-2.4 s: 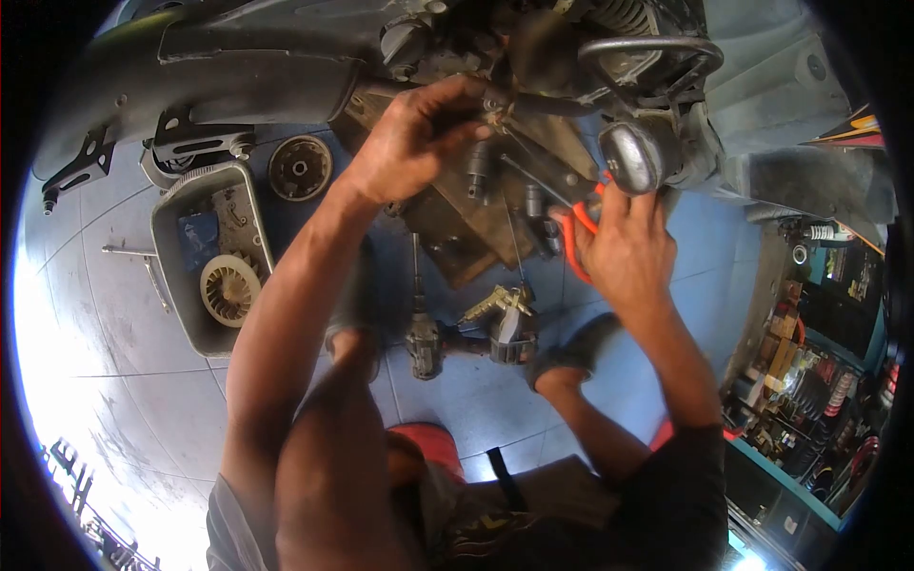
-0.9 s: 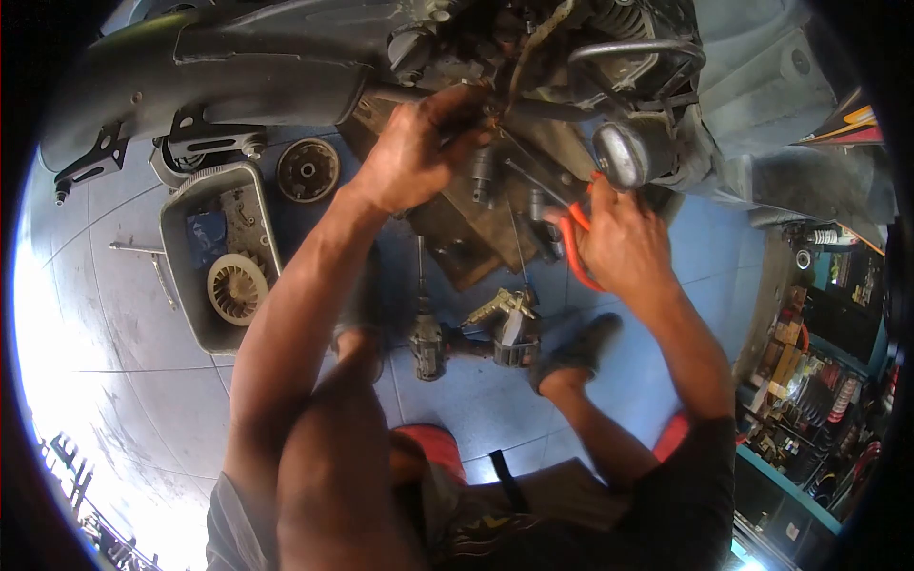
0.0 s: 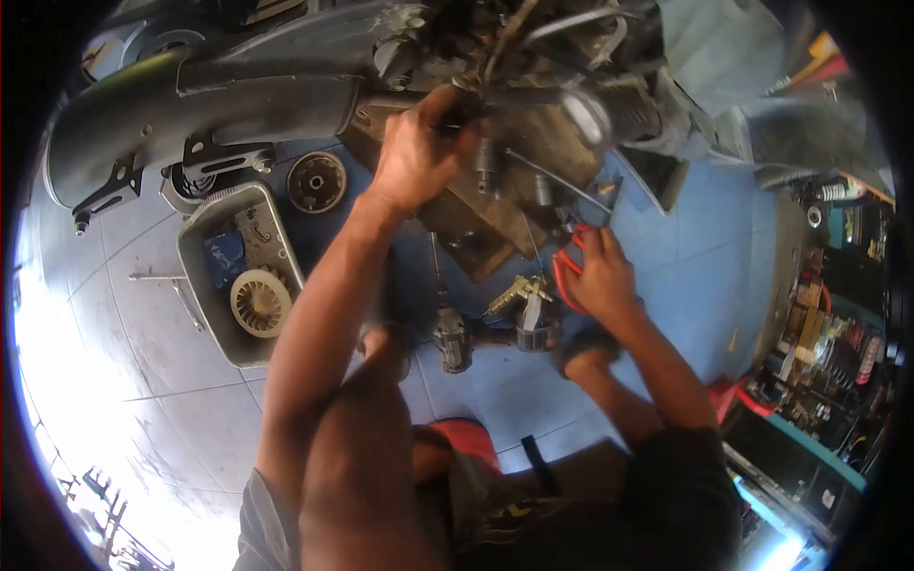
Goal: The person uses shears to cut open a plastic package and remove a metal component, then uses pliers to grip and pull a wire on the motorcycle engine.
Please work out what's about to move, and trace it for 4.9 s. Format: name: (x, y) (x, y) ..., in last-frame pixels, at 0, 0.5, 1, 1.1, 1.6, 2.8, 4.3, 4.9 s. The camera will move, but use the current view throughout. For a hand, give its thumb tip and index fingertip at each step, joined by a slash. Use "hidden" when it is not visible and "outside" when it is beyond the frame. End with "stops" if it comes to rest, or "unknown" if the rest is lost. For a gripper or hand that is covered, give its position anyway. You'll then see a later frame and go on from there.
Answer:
orange-handled shears: (574, 237) (558, 223) (630, 280) (634, 291) (649, 279) (578, 243) (513, 176) (490, 170)
small metal pickup coil with wire: (468, 89) hidden hidden hidden hidden hidden (475, 110) (465, 104)
left hand: (480, 130)/(471, 104) (477, 131)/(471, 111) (504, 132)/(494, 92) (517, 132)/(507, 91) (504, 137)/(507, 119) (509, 139)/(510, 109) (472, 127)/(483, 107) (464, 119)/(472, 107)
right hand: (562, 258)/(583, 234) (563, 246)/(575, 220) (634, 297)/(644, 278) (632, 297)/(640, 295) (629, 282)/(630, 274) (576, 279)/(583, 246) (516, 179)/(505, 140) (494, 172)/(489, 136)

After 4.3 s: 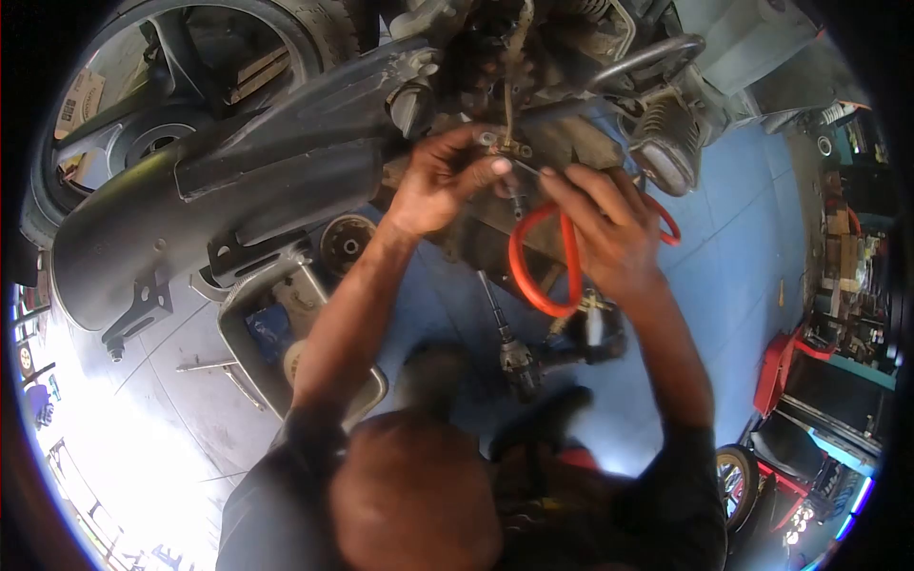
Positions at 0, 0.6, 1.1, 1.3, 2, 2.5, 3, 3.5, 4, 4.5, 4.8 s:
orange-handled shears: (563, 208) (539, 207) (542, 205) (540, 205) (560, 193) (564, 190) (567, 184) (558, 177) stops
small metal pickup coil with wire: (506, 146) (493, 142) (496, 139) (497, 139) (498, 138) (496, 133) stops
left hand: (508, 166)/(512, 141) (498, 159)/(500, 143) (506, 156)/(507, 141) (504, 157)/(504, 141) (505, 158)/(509, 138) (507, 155)/(509, 133) (518, 154)/(510, 130) (519, 148)/(514, 126) (517, 143)/(515, 122) (513, 143)/(506, 118) (512, 146)/(508, 118)
right hand: (565, 210)/(548, 174) (542, 207)/(530, 173) (549, 208)/(537, 172) (555, 209)/(541, 169) (575, 191)/(555, 154) (580, 185)/(553, 152) (579, 179)/(555, 148) (567, 177)/(550, 142) (561, 176)/(543, 139) stops

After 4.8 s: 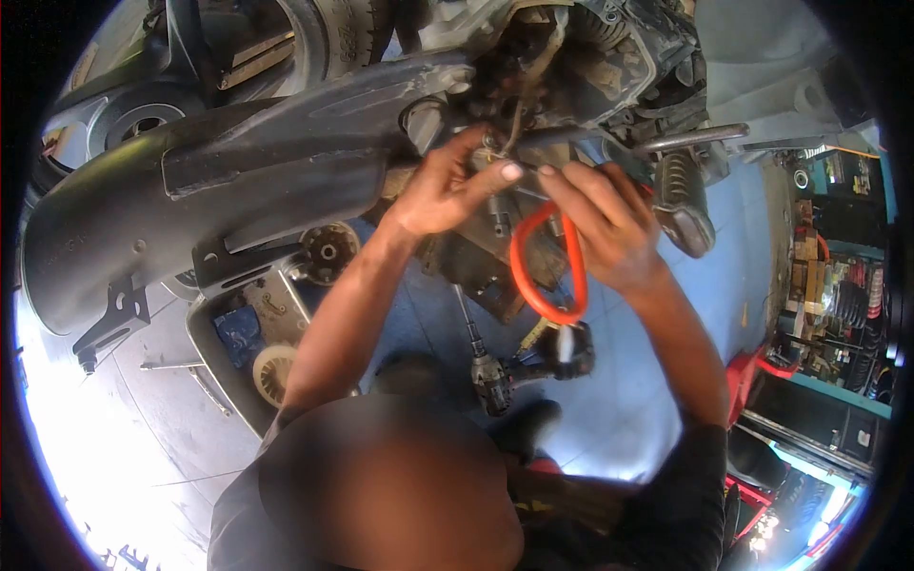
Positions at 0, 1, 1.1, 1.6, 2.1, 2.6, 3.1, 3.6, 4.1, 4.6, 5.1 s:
orange-handled shears: (556, 208) (553, 211) (553, 212) (555, 209) (552, 204) (583, 238) (563, 238) (561, 235) (561, 241) (557, 240) (577, 223)
small metal pickup coil with wire: (498, 150) (502, 151) (503, 151) (497, 150) (495, 152) (505, 175) (520, 171) stops
left hand: (518, 172)/(512, 141) (525, 172)/(518, 156) (525, 172)/(519, 156) (522, 169)/(520, 149) (519, 172)/(518, 152) (497, 180)/(507, 164) (536, 194)/(530, 161) (551, 186)/(536, 161) (544, 188)/(532, 163) stops
right hand: (567, 204)/(553, 172) (565, 216)/(554, 172) (564, 216)/(554, 173) (564, 210)/(553, 173) (558, 206)/(549, 176) (567, 245)/(575, 231) (553, 243)/(559, 208) (565, 242)/(569, 202) (565, 251)/(569, 206) (565, 249)/(570, 209) (566, 242)/(569, 209)

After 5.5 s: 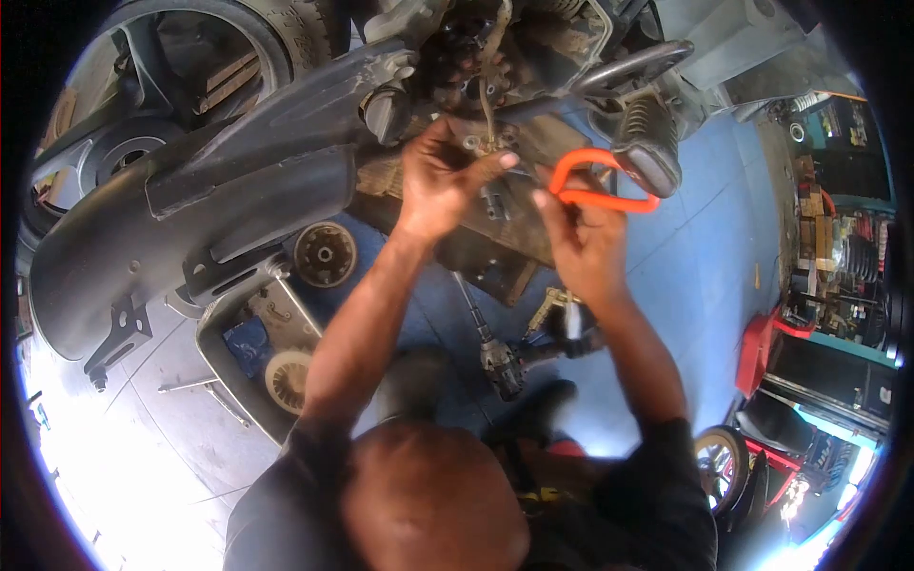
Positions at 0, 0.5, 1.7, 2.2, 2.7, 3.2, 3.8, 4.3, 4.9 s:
orange-handled shears: (556, 188) (539, 203) (551, 217) (541, 221) (551, 221) (577, 207) (535, 234) stops
left hand: (510, 159)/(492, 133) (510, 155)/(488, 133) (503, 162)/(496, 139) (505, 162)/(497, 137) (511, 156)/(501, 128) (477, 152)/(491, 137) (502, 165)/(505, 140) (499, 152)/(499, 134) (495, 157)/(488, 130)
right hand: (541, 198)/(541, 176) (534, 212)/(537, 172) (546, 221)/(544, 183) (549, 227)/(544, 182) (544, 229)/(549, 183) (576, 215)/(581, 173) (535, 249)/(522, 219) (530, 252)/(552, 218) (545, 247)/(556, 228)

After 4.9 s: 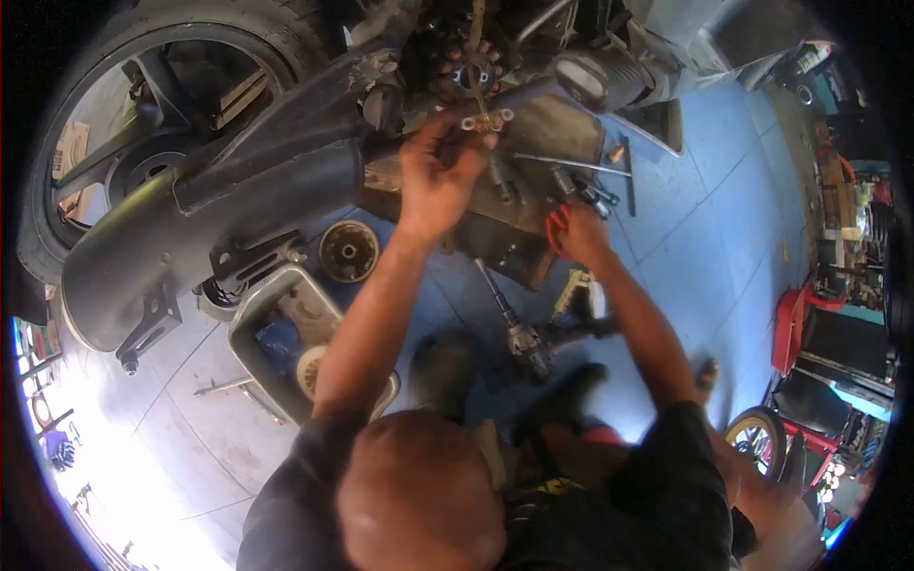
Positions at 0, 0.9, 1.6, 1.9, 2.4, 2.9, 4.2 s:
orange-handled shears: (557, 217) (566, 187) (571, 190) (572, 188) (570, 200) (573, 189) (564, 199)
right hand: (564, 229)/(573, 209) (540, 200)/(590, 177) (548, 201)/(597, 171) (555, 196)/(599, 169) (552, 215)/(589, 213) (555, 202)/(601, 169) (543, 202)/(593, 213)

